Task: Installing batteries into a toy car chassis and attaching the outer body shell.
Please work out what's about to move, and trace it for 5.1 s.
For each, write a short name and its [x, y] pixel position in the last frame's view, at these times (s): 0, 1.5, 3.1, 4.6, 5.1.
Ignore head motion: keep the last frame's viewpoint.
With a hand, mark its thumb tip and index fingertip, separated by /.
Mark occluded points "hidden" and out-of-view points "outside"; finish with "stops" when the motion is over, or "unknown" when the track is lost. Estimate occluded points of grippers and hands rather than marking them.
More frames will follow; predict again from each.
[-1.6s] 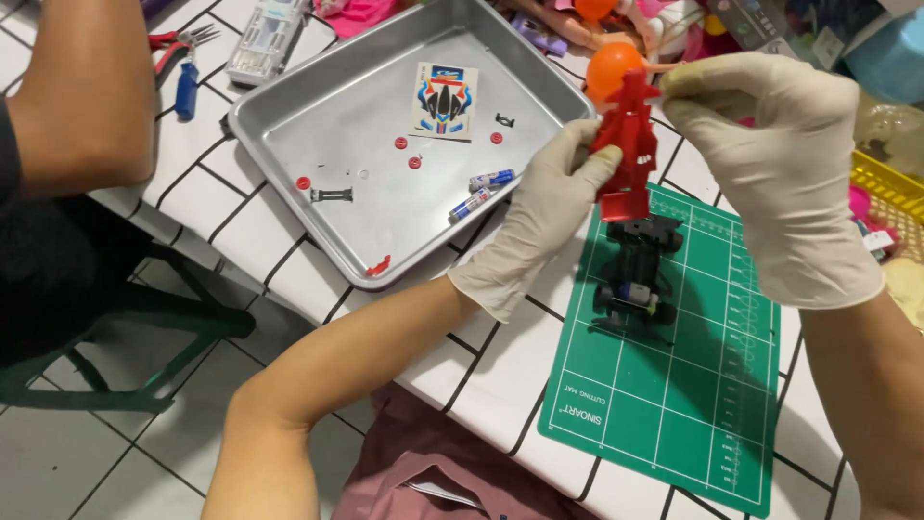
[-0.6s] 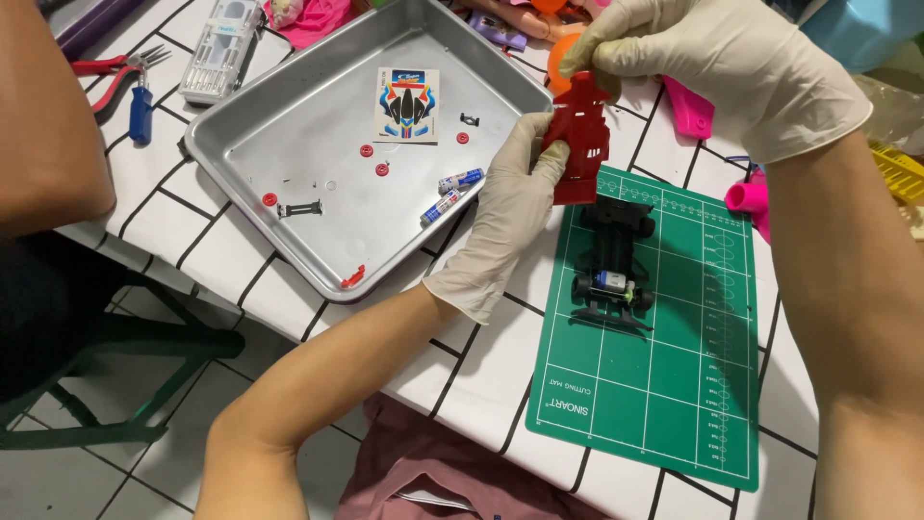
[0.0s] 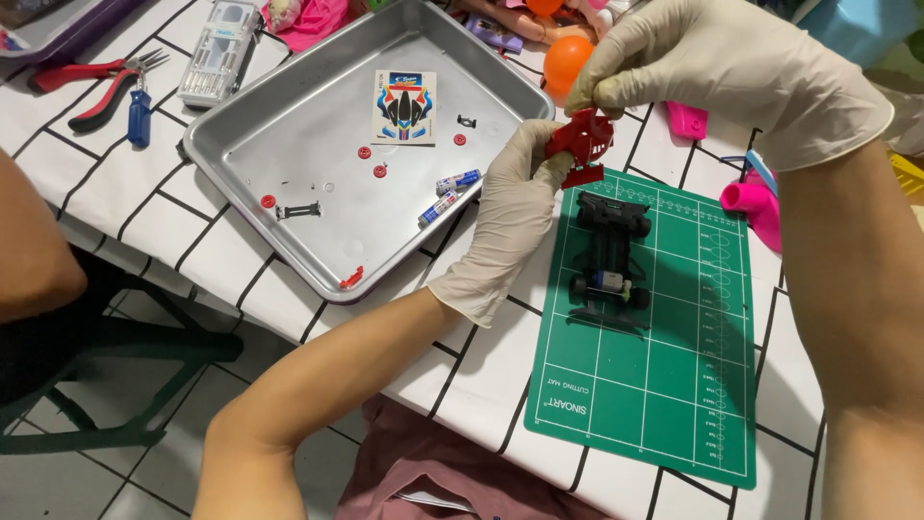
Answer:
red toy car body shell: [580, 146] [585, 146] [608, 127] [666, 213] [661, 217]
small red plastic fin piece: hidden hidden [340, 180] [752, 182] [738, 190]
left hand: [569, 156]/[576, 137] [572, 155]/[581, 124] [371, 135]/[368, 141] [659, 211]/[676, 172] [646, 210]/[676, 178]
right hand: [595, 101]/[581, 96] [590, 111]/[573, 109] [374, 173]/[359, 171] [729, 194]/[755, 159] [719, 190]/[735, 168]

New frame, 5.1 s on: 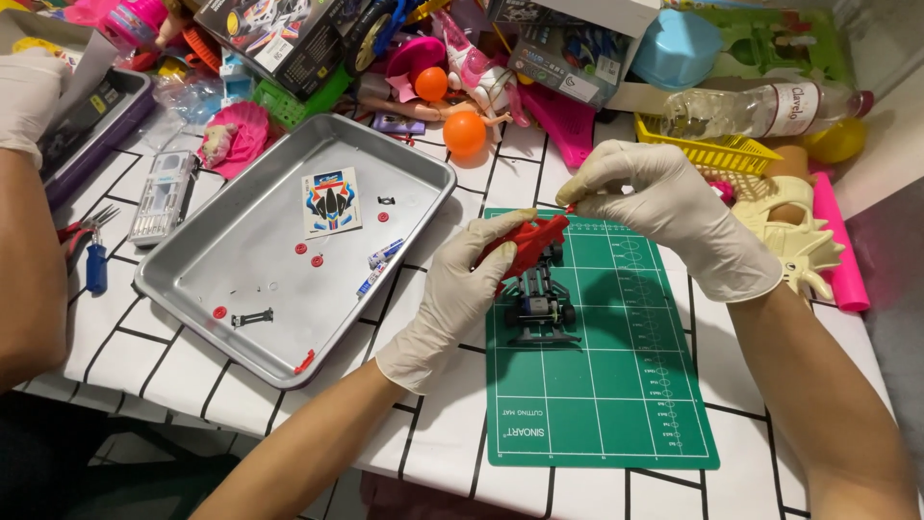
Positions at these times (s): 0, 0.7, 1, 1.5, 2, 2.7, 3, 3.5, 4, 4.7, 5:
small red plastic fin piece: [569, 209] [581, 214] [579, 214] [572, 222] [573, 232] stops
right hand: [565, 212]/[566, 193] [581, 220]/[580, 192] [582, 227]/[583, 192] [577, 229]/[578, 207] [579, 230]/[576, 208] [579, 228]/[571, 209] [577, 238]/[566, 205] [589, 240]/[572, 213] [587, 243]/[575, 223] [586, 238]/[575, 226] [589, 235]/[570, 205]

